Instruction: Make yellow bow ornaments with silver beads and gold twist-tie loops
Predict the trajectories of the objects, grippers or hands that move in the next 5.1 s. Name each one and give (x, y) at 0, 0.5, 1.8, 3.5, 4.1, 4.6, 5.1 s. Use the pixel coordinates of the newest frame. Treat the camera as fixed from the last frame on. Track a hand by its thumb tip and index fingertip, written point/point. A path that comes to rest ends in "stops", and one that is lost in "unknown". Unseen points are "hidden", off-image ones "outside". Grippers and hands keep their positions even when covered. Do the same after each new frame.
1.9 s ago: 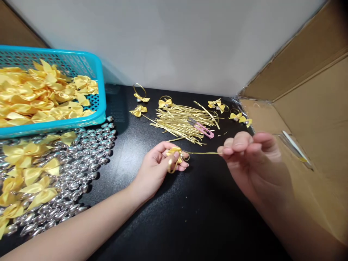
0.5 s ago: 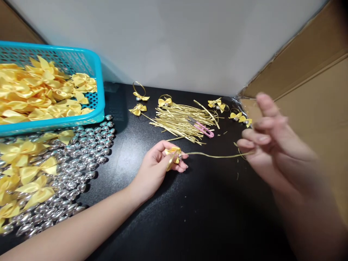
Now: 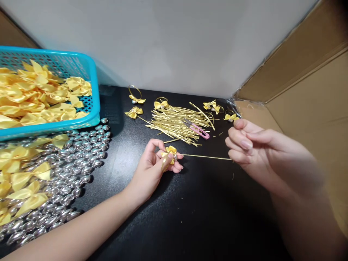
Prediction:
yellow bow with silver bead and gold loop: (171, 154) (170, 157) (174, 161) (168, 159) (170, 158) (176, 160) (176, 162)
thin gold thread: (208, 157) (210, 155) (219, 166) (214, 172) (208, 168) (190, 161) (190, 164)
left hand: (176, 155)/(163, 152) (176, 154)/(176, 153) (181, 162)/(184, 155) (174, 152)/(171, 153) (174, 153)/(173, 150) (178, 156)/(181, 152) (179, 156)/(181, 153)
right hand: (240, 135)/(241, 129) (243, 140)/(247, 135) (290, 140)/(296, 143) (273, 155)/(276, 157) (254, 136)/(263, 139) (183, 163)/(181, 161) (184, 163)/(179, 162)

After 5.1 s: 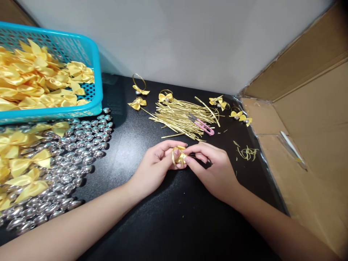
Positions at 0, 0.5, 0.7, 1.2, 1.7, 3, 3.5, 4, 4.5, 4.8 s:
yellow bow with silver bead and gold loop: (181, 156) (175, 154) (176, 156) (181, 158) (179, 161) (178, 158) (183, 162) (182, 163) (180, 156) (181, 156)
thin gold thread: (195, 159) (208, 146) (199, 153) (207, 142) (208, 145) (193, 165) (191, 168) (193, 167) (204, 150) (207, 148)
left hand: (184, 150)/(185, 147) (181, 150)/(167, 151) (181, 150)/(182, 151) (184, 159)/(187, 155) (183, 165)/(188, 161) (186, 162)/(186, 163) (186, 170)/(188, 171) (187, 169)/(187, 173) (184, 161)/(188, 151) (184, 160)/(187, 151)
right hand: (188, 158)/(184, 157) (226, 129)/(222, 124) (212, 138)/(210, 132) (190, 159)/(189, 159) (190, 160)/(208, 175) (199, 163)/(199, 182) (190, 181)/(215, 196) (191, 190)/(218, 205) (218, 140)/(212, 158) (220, 136)/(218, 154)

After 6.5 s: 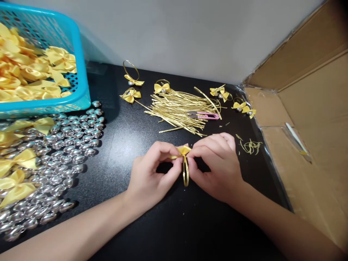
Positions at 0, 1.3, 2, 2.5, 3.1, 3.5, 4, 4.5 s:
yellow bow with silver bead and gold loop: (184, 154) (178, 148) (177, 147) (172, 151) (131, 114) (136, 117) (144, 126) (117, 105)
thin gold thread: hidden (192, 151) (233, 134) (210, 150) (195, 125) (189, 130) (194, 140) (187, 131)
left hand: (179, 162)/(178, 159) (181, 153)/(176, 157) (180, 149)/(181, 134) (176, 147)/(175, 143) (139, 105)/(135, 99) (139, 108)/(137, 104) (150, 118)/(146, 110) (126, 98)/(115, 84)
right hand: (191, 155)/(191, 161) (205, 153)/(211, 169) (272, 118)/(291, 140) (237, 142)/(246, 152) (244, 141)/(253, 149) (225, 143)/(224, 147) (230, 151)/(218, 145) (237, 156)/(225, 148)

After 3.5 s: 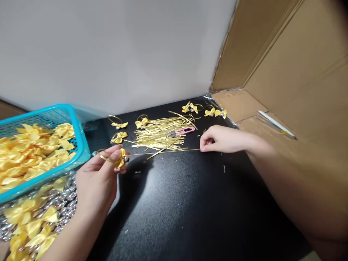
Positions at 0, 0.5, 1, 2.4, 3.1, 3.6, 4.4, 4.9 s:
yellow bow with silver bead and gold loop: (120, 158) (128, 162) (105, 154) (128, 162) (162, 175) (161, 185) (161, 181) (161, 182)
thin gold thread: (166, 152) (171, 159) (160, 155) (174, 159) (170, 161) (165, 165) (165, 166) hidden
left hand: (121, 150)/(119, 148) (130, 155)/(127, 149) (109, 148)/(101, 140) (130, 154)/(129, 149) (154, 180)/(144, 171) (161, 181)/(164, 178) (161, 188)/(157, 192) (156, 182)/(152, 188)
right hand: (203, 150)/(204, 154) (204, 157)/(197, 155) (206, 162)/(197, 157) (207, 156)/(204, 154) (167, 172)/(165, 175) (166, 180)/(166, 185) (163, 179)/(168, 182) (163, 181)/(168, 187)

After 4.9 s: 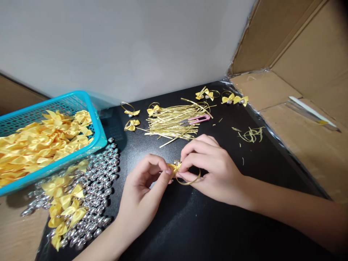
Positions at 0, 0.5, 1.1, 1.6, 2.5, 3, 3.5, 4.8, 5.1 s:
yellow bow with silver bead and gold loop: (176, 170) (177, 171) (176, 171) (177, 174) (180, 173) stops
left hand: (171, 170)/(168, 175) (172, 175)/(171, 177) (174, 178)/(175, 178) (179, 183)/(176, 179) (175, 176)/(175, 179) (176, 175)/(177, 178) (170, 174)/(171, 177) (173, 173)/(172, 177) (173, 174)/(173, 178)
right hand: (179, 169)/(184, 175) (181, 173)/(180, 172) (182, 172)/(181, 173) (185, 171)/(187, 180) (185, 169)/(185, 174) (185, 168)/(184, 174) (186, 163)/(186, 170) (184, 164)/(185, 169) (185, 169)/(187, 173)

